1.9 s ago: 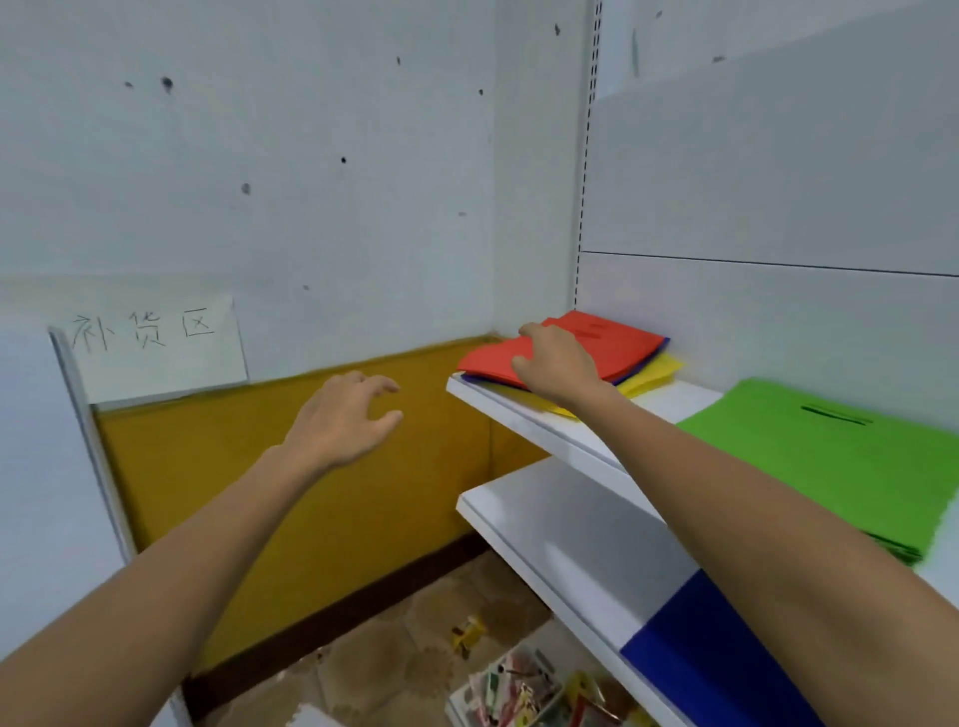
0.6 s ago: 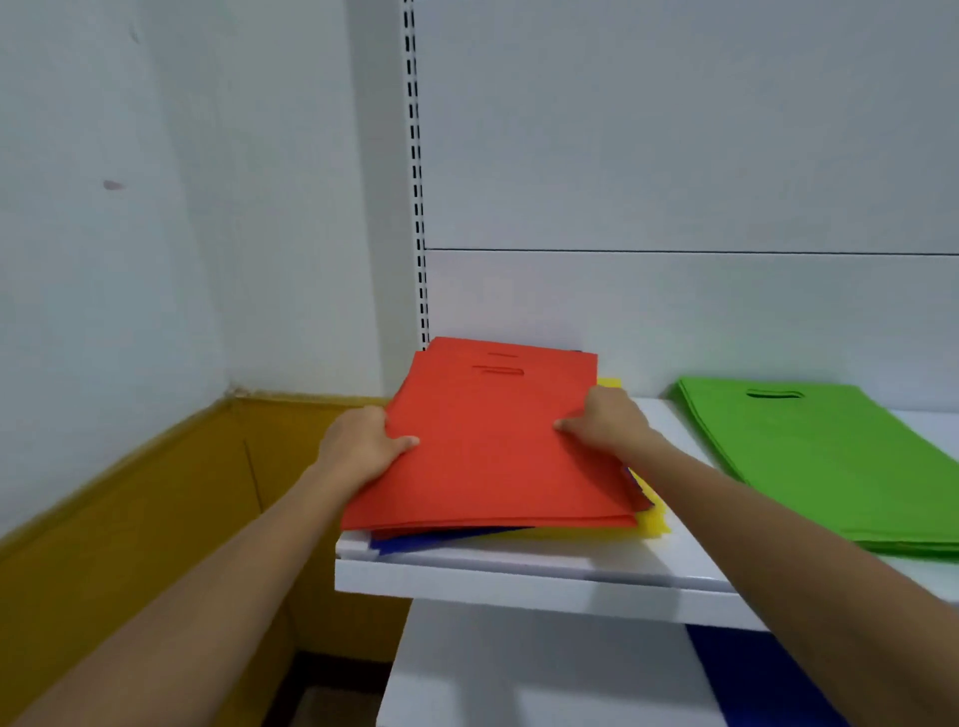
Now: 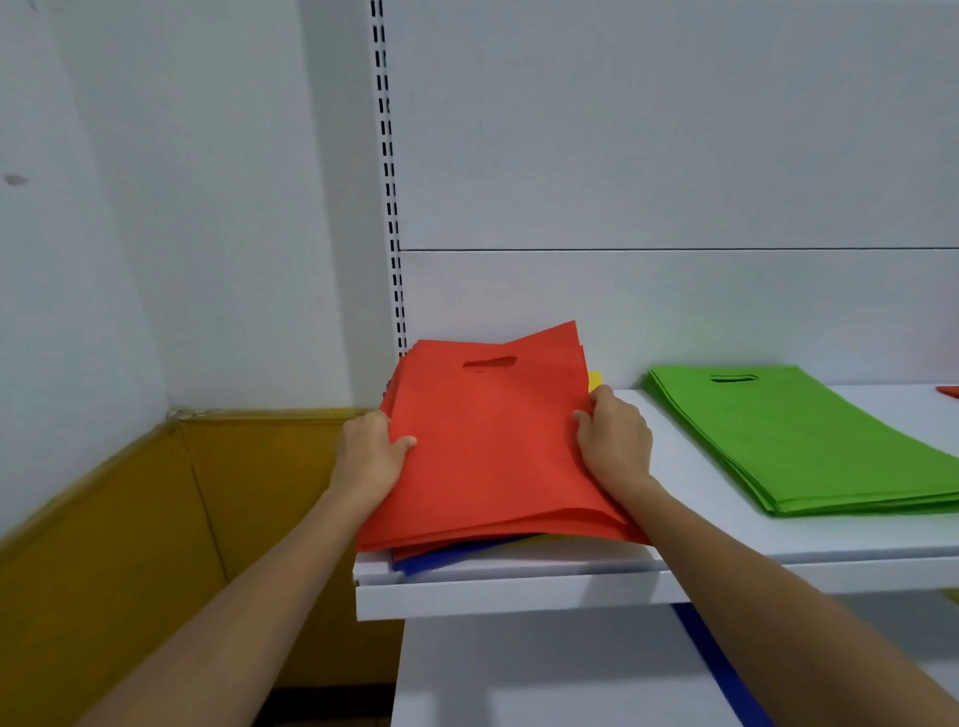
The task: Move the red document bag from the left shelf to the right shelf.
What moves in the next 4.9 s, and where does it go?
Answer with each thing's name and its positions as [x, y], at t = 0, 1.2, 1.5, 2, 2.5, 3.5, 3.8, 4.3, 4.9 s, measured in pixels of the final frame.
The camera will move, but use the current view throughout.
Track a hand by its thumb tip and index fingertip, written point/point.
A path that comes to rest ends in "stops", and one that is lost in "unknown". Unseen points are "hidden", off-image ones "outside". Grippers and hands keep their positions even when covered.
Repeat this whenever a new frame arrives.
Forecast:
red document bags with cut-out handle: [494, 442] [493, 440] [495, 440] [489, 438] [496, 406] [828, 433] outside outside outside
left hand: [411, 433]/[385, 426] [406, 436]/[382, 423] [406, 429]/[391, 408] [398, 423]/[400, 405] [390, 395]/[385, 391] [702, 397]/[708, 364] outside outside outside
right hand: [582, 407]/[597, 401] [582, 414]/[589, 409] [585, 411]/[590, 407] [590, 407]/[576, 395] [610, 366]/[591, 337] outside outside outside outside

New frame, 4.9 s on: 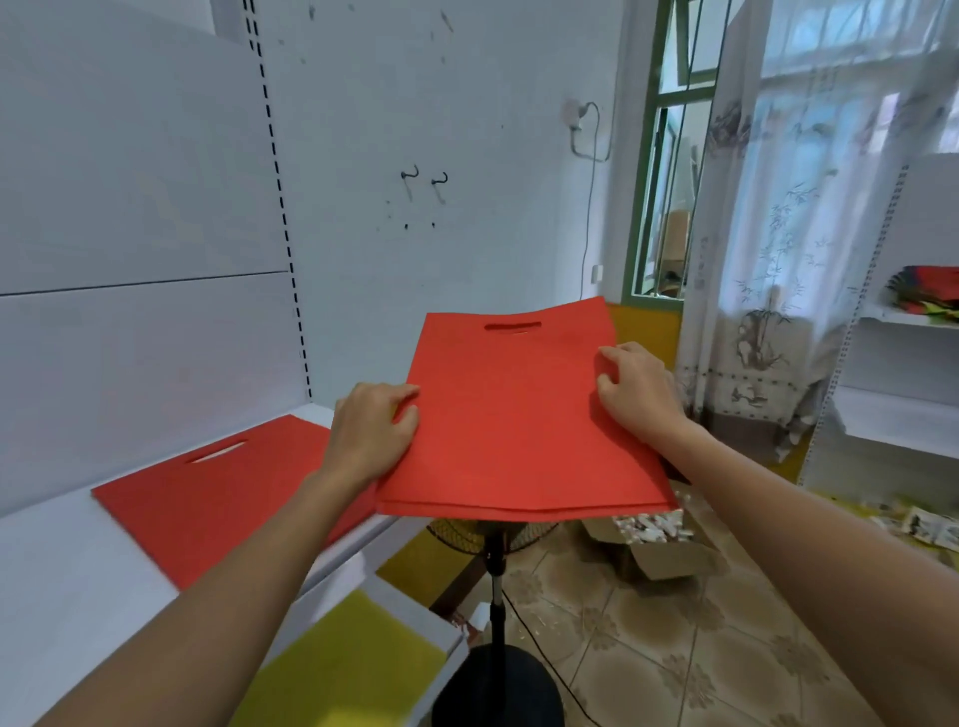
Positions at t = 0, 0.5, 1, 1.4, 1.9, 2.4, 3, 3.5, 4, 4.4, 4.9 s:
red document bags with cut-out handle: [518, 412] [333, 388] [219, 468] [231, 520] [230, 519] [223, 449] stops
left hand: [415, 404]/[418, 389] [267, 396]/[255, 383] [157, 478]/[142, 459] [180, 541]/[149, 525] [180, 536]/[144, 522] outside unknown
right hand: [607, 373]/[604, 346] [421, 331]/[409, 313] [336, 388]/[321, 377] [339, 438]/[321, 424] [346, 436]/[338, 428] [38, 510]/[2, 460] unknown

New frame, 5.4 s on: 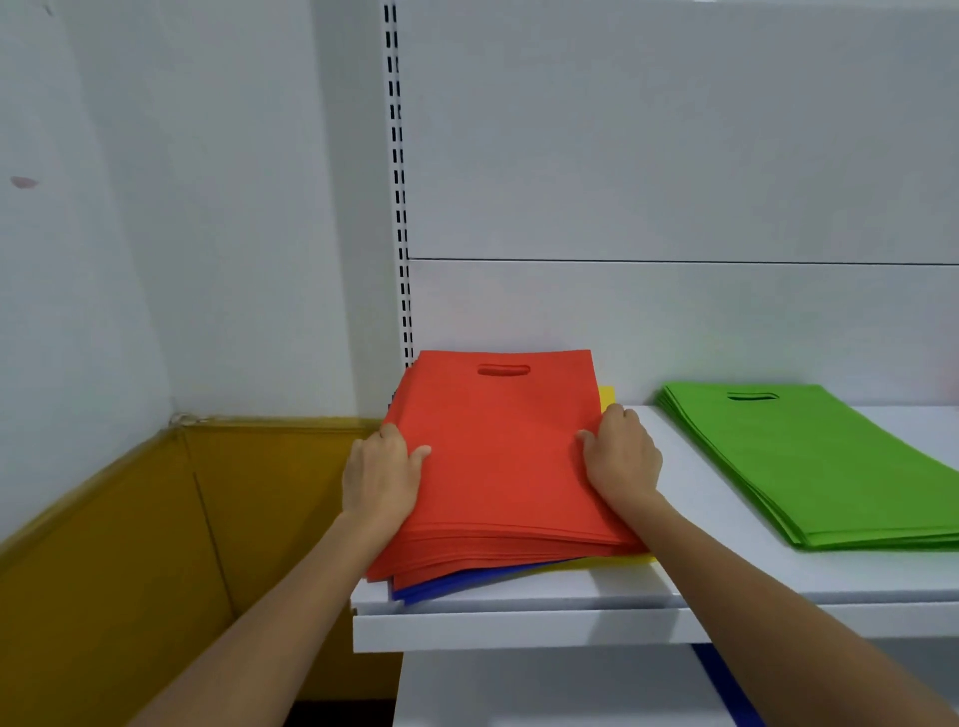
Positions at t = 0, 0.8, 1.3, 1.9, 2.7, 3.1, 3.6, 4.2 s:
red document bags with cut-out handle: [502, 442] [502, 442] [501, 444] [492, 442] [493, 439] [495, 443] [609, 453] outside
left hand: [422, 437]/[392, 436] [411, 442]/[397, 439] [416, 441]/[397, 428] [417, 452]/[401, 432] [419, 447]/[406, 425] [401, 438]/[403, 416] [500, 422]/[508, 393] outside
right hand: [586, 426]/[609, 423] [602, 436]/[604, 429] [605, 437]/[602, 425] [597, 446]/[582, 434] [590, 443]/[586, 456] [599, 430]/[595, 384] [700, 407]/[705, 410] outside

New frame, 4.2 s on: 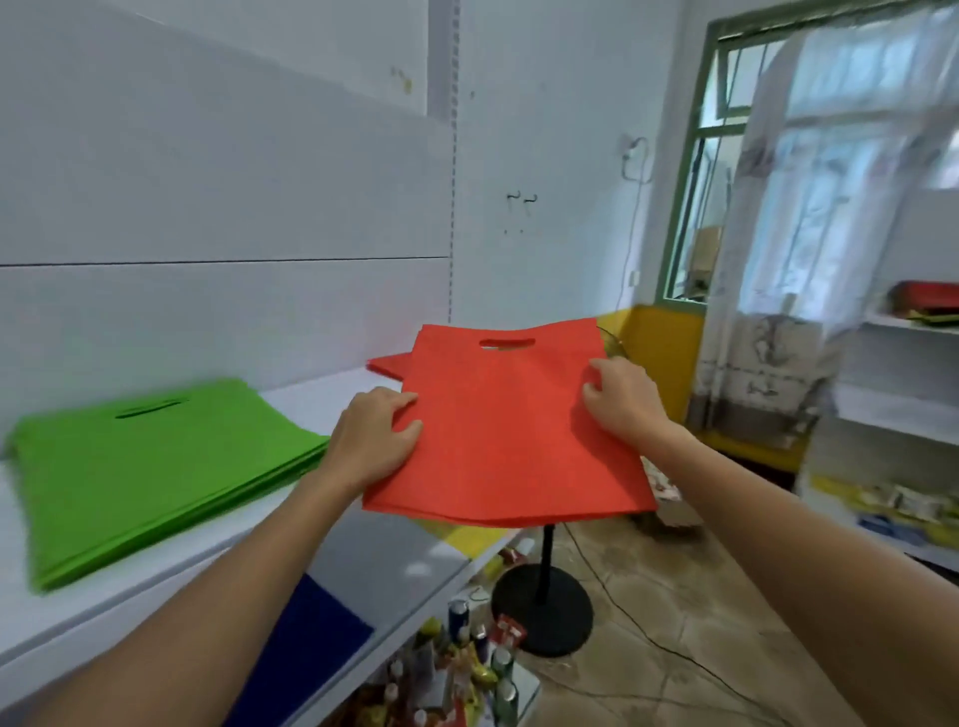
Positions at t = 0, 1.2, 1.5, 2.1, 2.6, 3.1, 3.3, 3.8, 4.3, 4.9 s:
red document bags with cut-out handle: [506, 423] [653, 365] [550, 346] [415, 335] [419, 406] [417, 403] [413, 376] stops
left hand: [422, 419]/[416, 395] [611, 337]/[610, 326] [540, 324]/[535, 313] [461, 315]/[445, 303] [467, 383]/[438, 372] [458, 377]/[434, 376] [444, 375]/[422, 366] [344, 448]/[308, 427] outside unknown
right hand: [592, 381]/[596, 387] [721, 331]/[719, 335] [619, 303]/[616, 308] [514, 293]/[507, 295] [501, 360]/[490, 351] [502, 351]/[498, 351] [490, 338]/[477, 328] [370, 344]/[338, 319] outside outside

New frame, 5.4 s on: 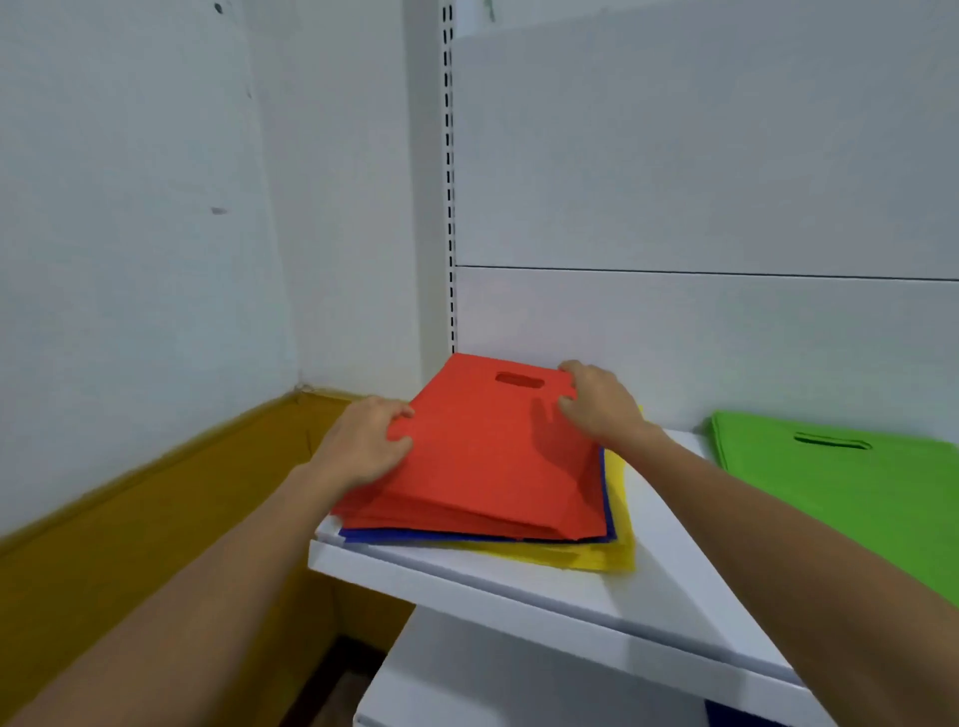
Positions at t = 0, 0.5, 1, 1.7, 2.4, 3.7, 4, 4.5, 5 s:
red document bag with cut-out handle: [487, 447] [493, 440] [501, 441] [500, 440] [503, 443] outside hidden hidden hidden
left hand: [406, 438]/[411, 412] [430, 435]/[414, 422] [417, 424]/[407, 419] [423, 422]/[414, 411] [417, 429]/[417, 414] outside unknown
right hand: [566, 400]/[563, 370] [571, 439]/[601, 435] [592, 433]/[611, 431] [588, 424]/[604, 426] [592, 444]/[582, 425] unknown

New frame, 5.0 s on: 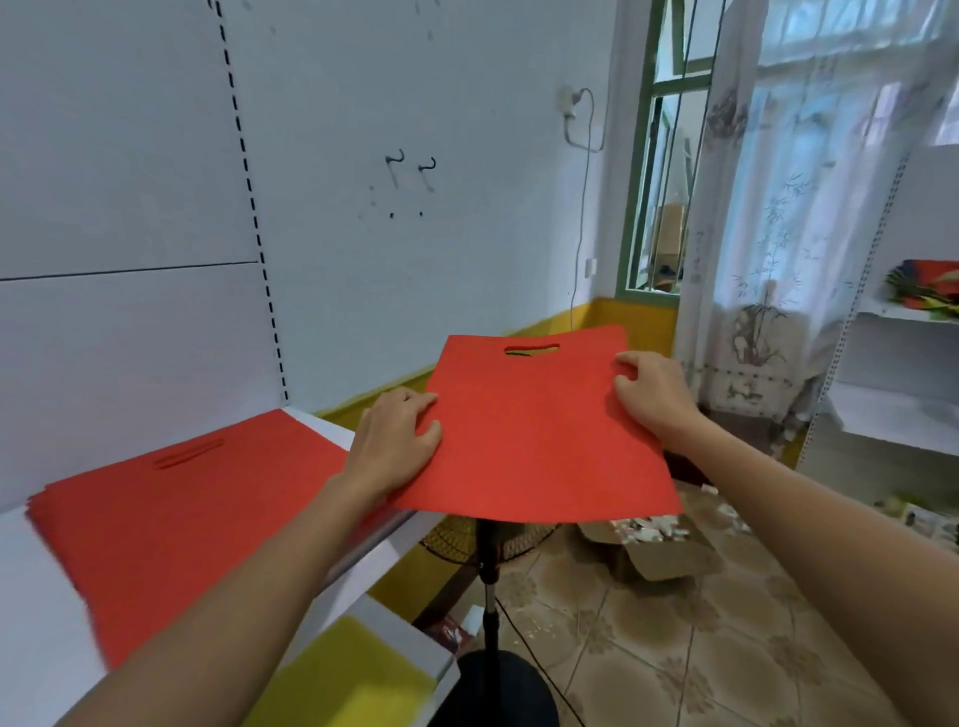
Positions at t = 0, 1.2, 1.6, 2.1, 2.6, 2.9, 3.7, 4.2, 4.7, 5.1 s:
red document bag with cut-out handle: [532, 427] [223, 484] [221, 518] [171, 517] stops
left hand: [434, 418]/[434, 390] [184, 519]/[104, 486] [189, 554]/[101, 543] outside unknown
right hand: [622, 375]/[619, 354] [328, 397]/[319, 399] [315, 443]/[319, 446] [226, 421]/[219, 408] unknown

